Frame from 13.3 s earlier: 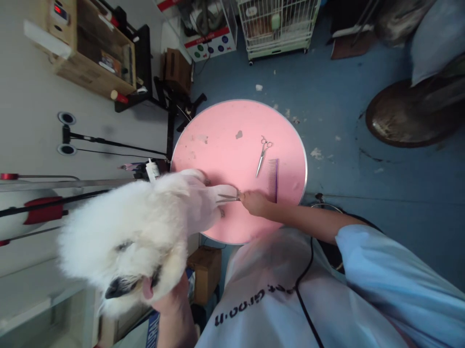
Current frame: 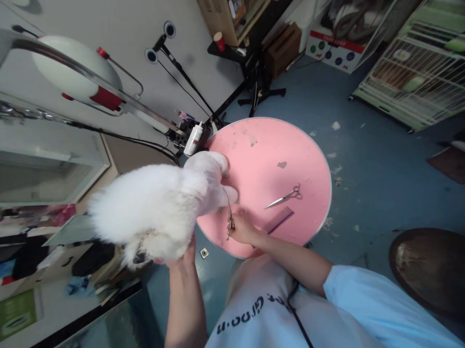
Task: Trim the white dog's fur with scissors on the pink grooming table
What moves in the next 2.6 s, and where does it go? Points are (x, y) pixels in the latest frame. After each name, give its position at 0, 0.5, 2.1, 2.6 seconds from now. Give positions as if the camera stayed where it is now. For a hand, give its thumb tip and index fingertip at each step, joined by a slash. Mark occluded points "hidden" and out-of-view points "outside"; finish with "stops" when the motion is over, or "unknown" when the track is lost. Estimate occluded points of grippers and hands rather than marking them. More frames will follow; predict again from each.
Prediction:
left hand: (149, 230)/(156, 207) (153, 257)/(155, 212) (160, 262)/(155, 217) unknown

